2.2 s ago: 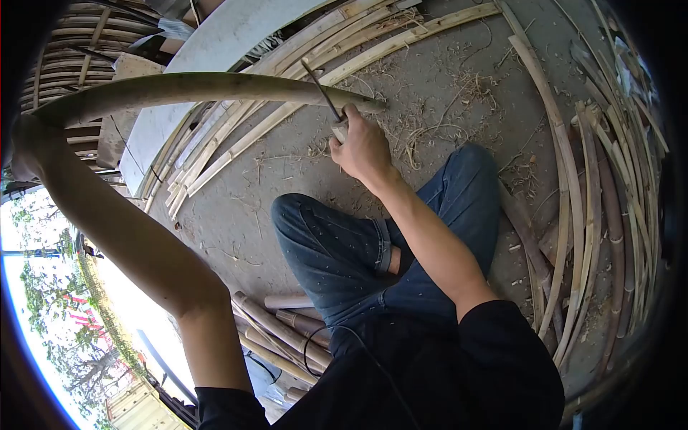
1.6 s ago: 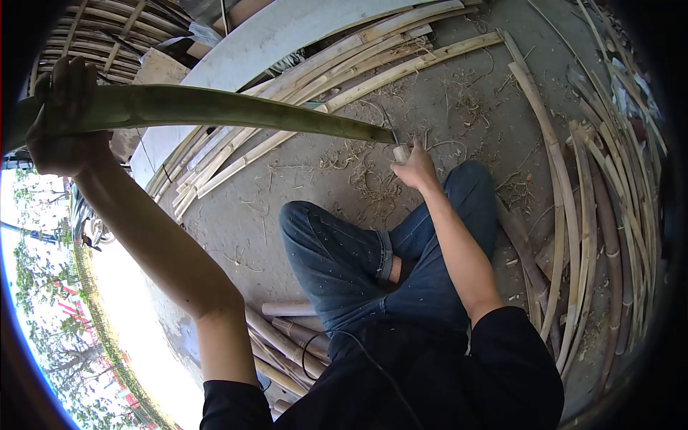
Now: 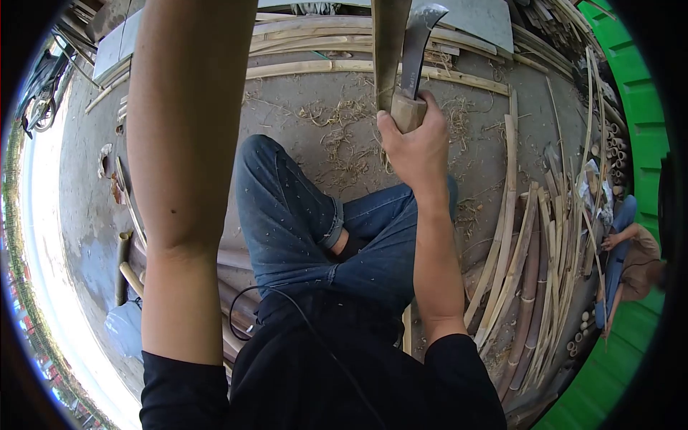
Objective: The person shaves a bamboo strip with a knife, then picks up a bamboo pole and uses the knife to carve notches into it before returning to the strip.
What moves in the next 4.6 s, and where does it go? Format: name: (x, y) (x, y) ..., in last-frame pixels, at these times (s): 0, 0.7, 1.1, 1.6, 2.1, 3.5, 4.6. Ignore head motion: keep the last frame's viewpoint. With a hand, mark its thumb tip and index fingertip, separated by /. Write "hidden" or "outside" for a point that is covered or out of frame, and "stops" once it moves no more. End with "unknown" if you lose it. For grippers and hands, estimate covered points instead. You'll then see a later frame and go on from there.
split green bamboo strip: (391, 21) (383, 24) (351, 5) outside outside (288, 1) outside
hooked knife with wooden handle: (410, 84) (395, 116) (393, 73) (373, 94) (391, 119) (395, 130) (420, 123)
right hand: (387, 113)/(406, 99) (387, 142)/(404, 129) (376, 107)/(402, 95) (374, 128)/(387, 112) (386, 147)/(396, 138) (388, 155)/(395, 149) (404, 154)/(419, 139)

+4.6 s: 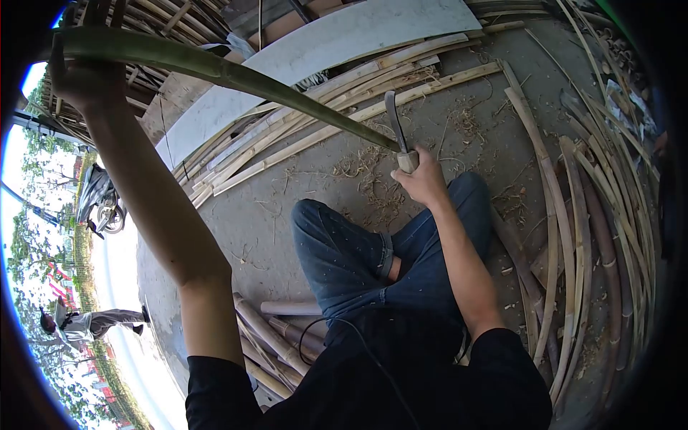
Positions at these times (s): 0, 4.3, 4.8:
split green bamboo strip: (210, 68) hidden outside
hooked knife with wooden handle: (401, 140) hidden (422, 75)

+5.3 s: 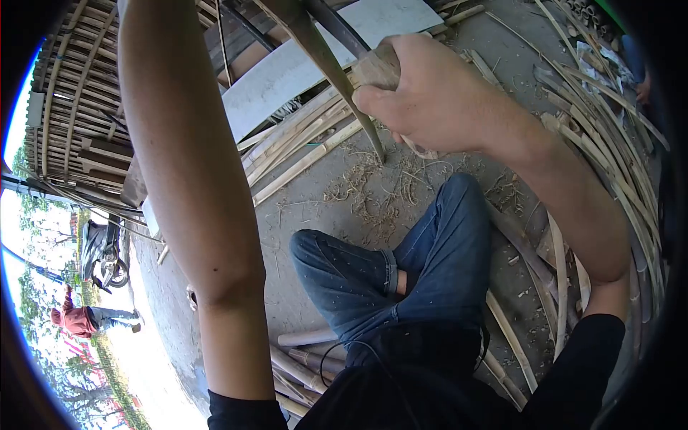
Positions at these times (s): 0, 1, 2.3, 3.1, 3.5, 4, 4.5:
split green bamboo strip: (306, 38) (227, 53) (195, 101) (208, 156) (209, 168) (191, 178) (153, 173)
hooked knife with wooden handle: (360, 48) (311, 82) (317, 138) (343, 170) (399, 175) (366, 181) (370, 185)
right hand: (378, 109)/(397, 111) (331, 128)/(346, 111) (338, 179)/(351, 155) (351, 195)/(365, 176) (395, 192)/(401, 191) (375, 202)/(383, 184) (371, 206)/(382, 191)

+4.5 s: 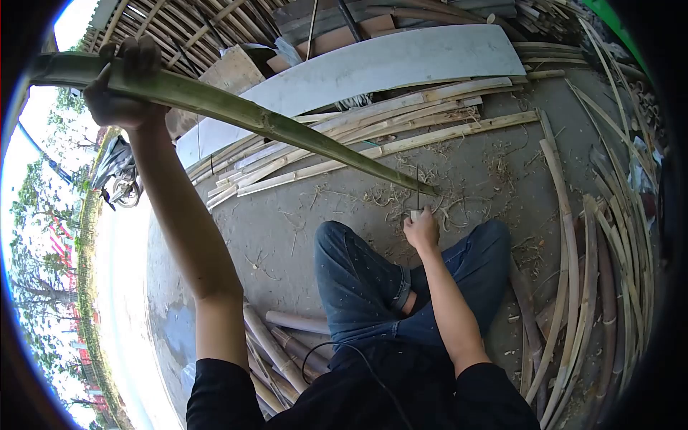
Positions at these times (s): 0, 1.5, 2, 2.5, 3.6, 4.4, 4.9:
split green bamboo strip: (231, 110) (364, 91) (276, 51) (201, 30) (316, 262) (341, 263) (342, 239)
hooked knife with wooden handle: (417, 202) (593, 43) hidden hidden (385, 231) (423, 259) (440, 246)
left hand: (102, 74)/(114, 48) (247, 186)/(261, 155) unknown
right hand: (412, 221)/(425, 211) (582, 10)/(575, 7) unknown

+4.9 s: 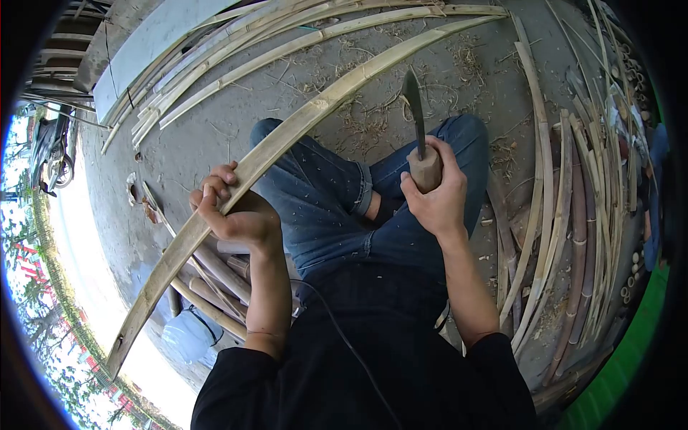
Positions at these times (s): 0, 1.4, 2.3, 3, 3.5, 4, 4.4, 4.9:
split green bamboo strip: (282, 140) (314, 134) (302, 138) (310, 148) (323, 128) (324, 111) (324, 108) (316, 109)
hooked knife with wooden handle: (420, 140) (398, 96) (388, 109) (382, 126) (469, 61) (458, 54) (462, 49) (441, 54)
left hand: (203, 192)/(216, 199) (218, 198)/(244, 201) (224, 193)/(244, 192) (241, 200)/(251, 204) (239, 195)/(245, 203) (213, 178)/(234, 181) (214, 175)/(232, 176) (213, 172)/(230, 170)
right hand: (408, 175)/(422, 146) (401, 132)/(411, 120) (396, 139)/(404, 125) (410, 139)/(419, 124) (458, 85)/(466, 81) (448, 78)/(456, 75) (450, 70)/(457, 69) (438, 83)/(443, 79)

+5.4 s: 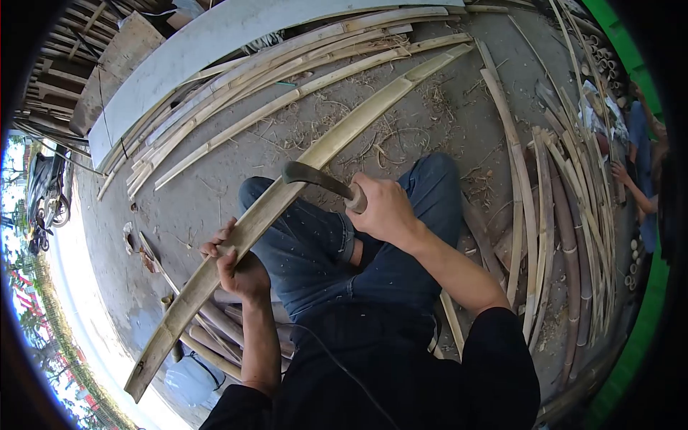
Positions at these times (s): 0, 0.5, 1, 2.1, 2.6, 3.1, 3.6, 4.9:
split green bamboo strip: (288, 188) (290, 204) (286, 211) (280, 200) (290, 215) (318, 219) (295, 208) (296, 232)
hooked knife with wooden handle: (335, 187) (351, 168) (412, 111) (335, 171) (389, 124) (495, 99) (358, 182) (384, 195)
left hand: (231, 255)/(215, 247) (242, 270)/(223, 263) (243, 272)/(226, 250) (239, 248)/(231, 222) (251, 266)/(241, 243) (249, 302)/(243, 279) (237, 278)/(234, 265) (243, 287)/(249, 296)
right hand: (361, 192)/(368, 178) (380, 175)/(386, 159) (420, 143)/(429, 130) (367, 183)/(369, 166) (410, 150)/(413, 141) (494, 121)/(501, 115) (378, 211)/(389, 189) (392, 221)/(403, 203)

